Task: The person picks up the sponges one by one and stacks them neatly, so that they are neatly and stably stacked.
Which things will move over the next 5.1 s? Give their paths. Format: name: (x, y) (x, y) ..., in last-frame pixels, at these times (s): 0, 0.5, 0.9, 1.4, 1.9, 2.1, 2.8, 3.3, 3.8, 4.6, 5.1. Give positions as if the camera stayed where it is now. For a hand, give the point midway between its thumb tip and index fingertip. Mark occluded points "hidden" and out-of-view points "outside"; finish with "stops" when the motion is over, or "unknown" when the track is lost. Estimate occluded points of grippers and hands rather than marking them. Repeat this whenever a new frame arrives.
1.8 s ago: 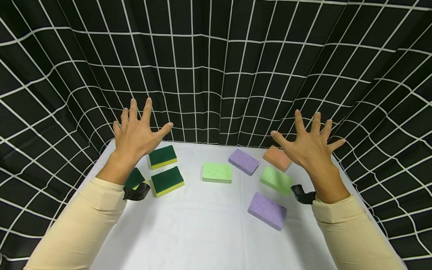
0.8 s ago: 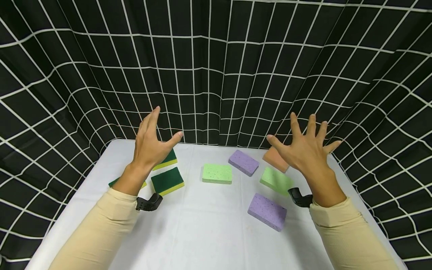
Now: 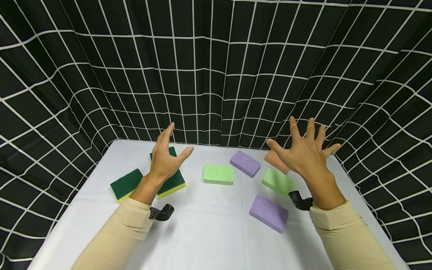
left hand: (186, 135) (195, 144) (203, 151) (211, 160) (215, 166) (215, 167) (215, 169) stops

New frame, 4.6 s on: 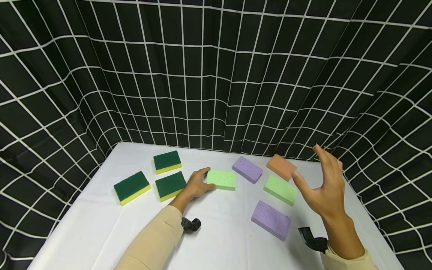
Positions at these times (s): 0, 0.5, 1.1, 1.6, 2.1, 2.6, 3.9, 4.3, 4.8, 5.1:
purple sponge: (271, 220) (271, 220) (271, 220) (271, 220) (271, 220) (271, 220) (277, 212) (278, 208) (277, 198) (275, 193)
right hand: (309, 161) (315, 170) (319, 191) (311, 202) (302, 207) (292, 215) (292, 221) (294, 216) (295, 206) (293, 201)

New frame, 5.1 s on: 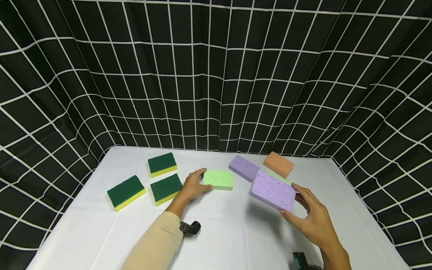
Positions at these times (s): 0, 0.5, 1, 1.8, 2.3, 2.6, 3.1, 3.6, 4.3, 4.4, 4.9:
purple sponge: (272, 191) (267, 183) (256, 177) (242, 170) (235, 169) (232, 170) (225, 171) (221, 172) (218, 174) stops
right hand: (290, 199) (285, 189) (276, 182) (260, 174) (253, 172) (249, 171) (240, 172) (236, 173) (233, 174) stops

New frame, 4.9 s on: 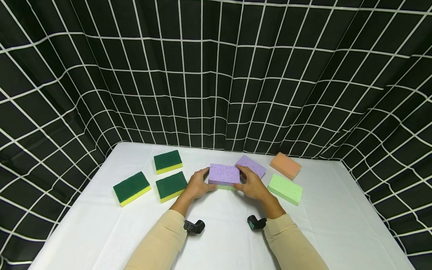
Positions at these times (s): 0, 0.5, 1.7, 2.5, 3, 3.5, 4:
left hand: (217, 177) (217, 177) (222, 169) stops
right hand: (239, 175) (239, 176) (238, 176) (242, 173) (248, 165) (257, 164) (277, 166)

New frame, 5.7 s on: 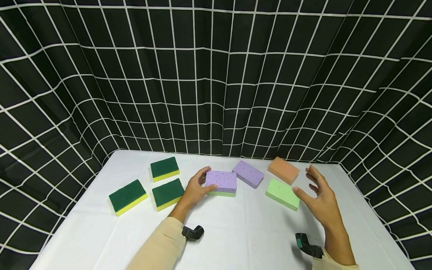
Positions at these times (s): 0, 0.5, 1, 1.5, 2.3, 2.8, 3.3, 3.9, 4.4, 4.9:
light green sponge: (283, 194) (283, 194) (283, 194) (283, 194) (286, 195) (291, 193) (295, 190) (295, 188) (288, 186) (276, 181)
right hand: (307, 176) (305, 181) (303, 187) (301, 192) (300, 196) (307, 194) (312, 188) (313, 185) (306, 181) (294, 175)

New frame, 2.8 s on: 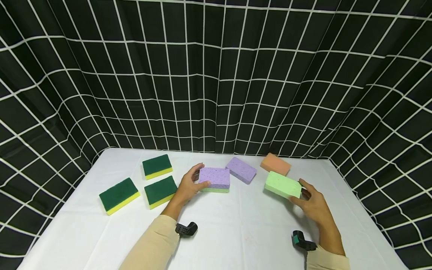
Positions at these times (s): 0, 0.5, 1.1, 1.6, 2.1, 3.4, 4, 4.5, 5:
light green sponge: (283, 186) (286, 181) (287, 177) (280, 173) (268, 168) (236, 162) (226, 163) (222, 166) (218, 168)
right hand: (299, 189) (304, 183) (304, 179) (297, 176) (286, 170) (253, 163) (243, 164) (239, 166) (234, 167)

